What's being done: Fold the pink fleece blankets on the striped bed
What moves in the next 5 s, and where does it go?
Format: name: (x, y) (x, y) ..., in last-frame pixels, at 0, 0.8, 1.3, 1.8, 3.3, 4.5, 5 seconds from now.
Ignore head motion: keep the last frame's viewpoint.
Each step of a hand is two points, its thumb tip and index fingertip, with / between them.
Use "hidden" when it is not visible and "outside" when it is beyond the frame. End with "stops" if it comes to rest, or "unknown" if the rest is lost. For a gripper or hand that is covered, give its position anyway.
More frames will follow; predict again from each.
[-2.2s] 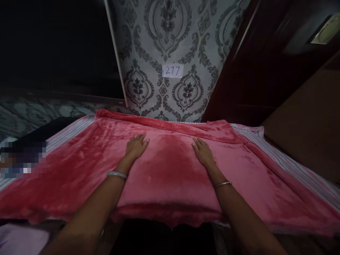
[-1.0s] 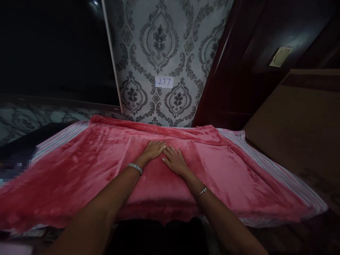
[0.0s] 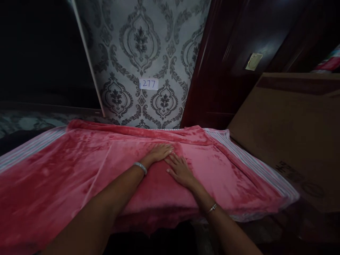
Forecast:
small folded pink fleece blanket: (141, 173) (141, 173) (141, 173) (141, 173) (141, 173) (148, 175) (146, 174)
left hand: (171, 151)/(174, 148) (172, 155)/(173, 147) (146, 194)/(154, 175) (142, 222)/(157, 201) (151, 152)/(150, 144) (118, 149)/(110, 146) unknown
right hand: (166, 170)/(164, 159) (181, 205)/(174, 186) (141, 153)/(138, 146) (139, 157)/(137, 149) (170, 149)/(171, 141) (178, 153)/(181, 147) (175, 151)/(174, 154)

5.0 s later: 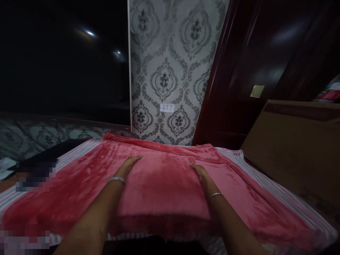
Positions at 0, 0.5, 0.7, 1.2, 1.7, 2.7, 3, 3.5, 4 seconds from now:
small folded pink fleece blanket: (164, 182) (164, 176) (165, 148) (163, 178) (160, 177) stops
right hand: (189, 164)/(188, 167) (192, 153)/(193, 152) (199, 139)/(200, 135) (201, 199)/(200, 192) (183, 186)/(182, 173) (178, 174)/(178, 165) (179, 160)/(181, 156) stops

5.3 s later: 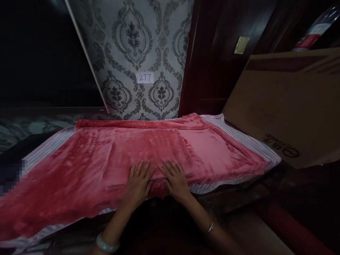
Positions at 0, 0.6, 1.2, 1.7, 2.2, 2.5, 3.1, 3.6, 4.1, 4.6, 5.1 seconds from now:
left hand: (150, 180)/(155, 167) (166, 164)/(171, 159) (181, 140)/(177, 132) (182, 138)/(178, 130) unknown
right hand: (164, 179)/(159, 167) (175, 167)/(173, 157) (175, 168)/(173, 157) (184, 180)/(178, 168) (158, 157)/(154, 149) (157, 169)/(152, 158) (159, 178)/(155, 164) (134, 166)/(132, 153) (136, 208)/(130, 186) (113, 179)/(110, 166) (115, 212)/(107, 192)

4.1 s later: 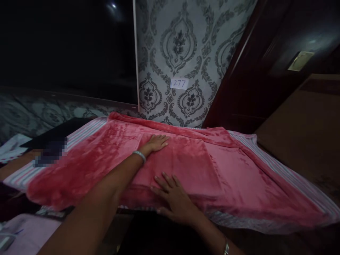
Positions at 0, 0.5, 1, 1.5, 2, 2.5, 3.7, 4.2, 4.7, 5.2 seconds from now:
small folded pink fleece blanket: (176, 164) (176, 164) (176, 164) (176, 164) (176, 164) (176, 164) (172, 162) (176, 159) (194, 151) (179, 163)
left hand: (167, 144)/(168, 138) (152, 144)/(154, 138) (151, 144)/(153, 137) (172, 146)/(174, 140) (170, 148)/(171, 140) (143, 169)/(147, 158) (128, 180)/(135, 166) (130, 167)/(132, 156) unknown
right hand: (155, 213)/(150, 187) (136, 175)/(134, 160) (136, 211)/(130, 187) (169, 175)/(167, 161) (183, 195)/(179, 177) (204, 186)/(202, 173) (212, 195)/(210, 175) (218, 182)/(212, 169) (269, 122)/(267, 117) (209, 135)/(208, 132)

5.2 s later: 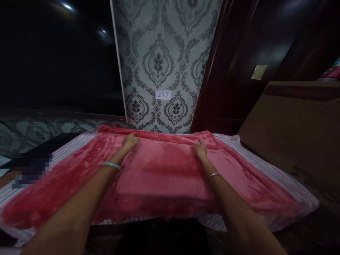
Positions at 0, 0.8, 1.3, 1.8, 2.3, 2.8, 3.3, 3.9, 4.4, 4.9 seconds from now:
left hand: (145, 136)/(143, 132) (153, 152)/(151, 146) (149, 161)/(148, 153) (145, 185)/(145, 171) (146, 184)/(146, 171) (171, 200)/(176, 184) (178, 194)/(182, 181) (195, 207)/(204, 188) (192, 217)/(201, 200) (149, 174)/(149, 164)
right hand: (193, 140)/(193, 138) (179, 152)/(180, 148) (169, 150)/(169, 145) unknown

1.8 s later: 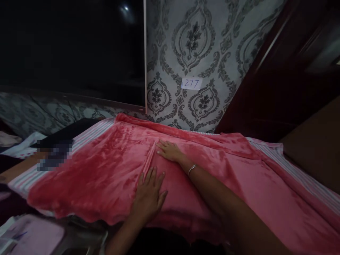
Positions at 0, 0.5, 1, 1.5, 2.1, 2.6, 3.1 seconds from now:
left hand: (163, 190)/(164, 174) (165, 191)/(165, 175) (194, 215)/(204, 199) (206, 214)/(212, 197) (224, 229)/(241, 212) (225, 249)/(242, 233) (169, 179)/(168, 166)

